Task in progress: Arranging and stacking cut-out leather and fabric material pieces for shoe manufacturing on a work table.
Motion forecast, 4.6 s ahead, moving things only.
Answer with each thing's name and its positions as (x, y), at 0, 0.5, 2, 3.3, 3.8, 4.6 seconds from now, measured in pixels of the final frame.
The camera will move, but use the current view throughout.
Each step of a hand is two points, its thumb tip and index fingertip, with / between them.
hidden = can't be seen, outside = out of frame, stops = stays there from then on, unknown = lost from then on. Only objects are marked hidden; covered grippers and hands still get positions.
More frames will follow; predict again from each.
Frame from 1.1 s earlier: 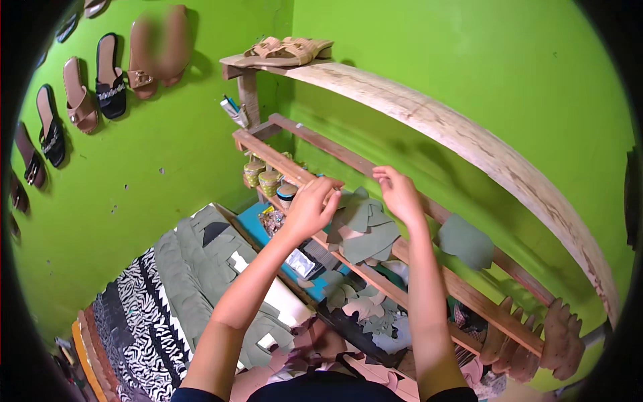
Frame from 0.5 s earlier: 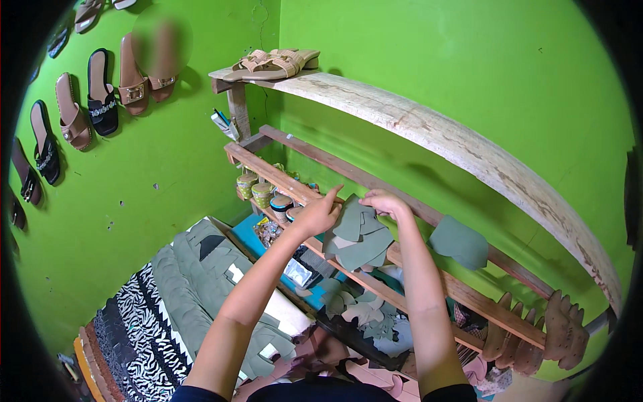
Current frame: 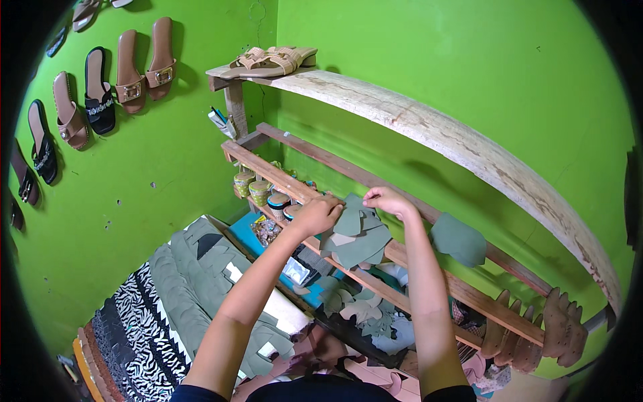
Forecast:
green U-shaped leather cut-out: (354, 211) (375, 197) (319, 205) (235, 276) (230, 268) (234, 266)
left hand: (342, 207)/(342, 204) (344, 206)/(339, 207) (312, 187)/(313, 172) (223, 281)/(224, 284) (221, 277)/(220, 277) (252, 299)/(243, 284)
right hand: (363, 204)/(364, 202) (389, 188)/(388, 187) (318, 186)/(309, 175) (244, 266)/(241, 262) (244, 264)/(243, 258) (255, 295)/(251, 283)

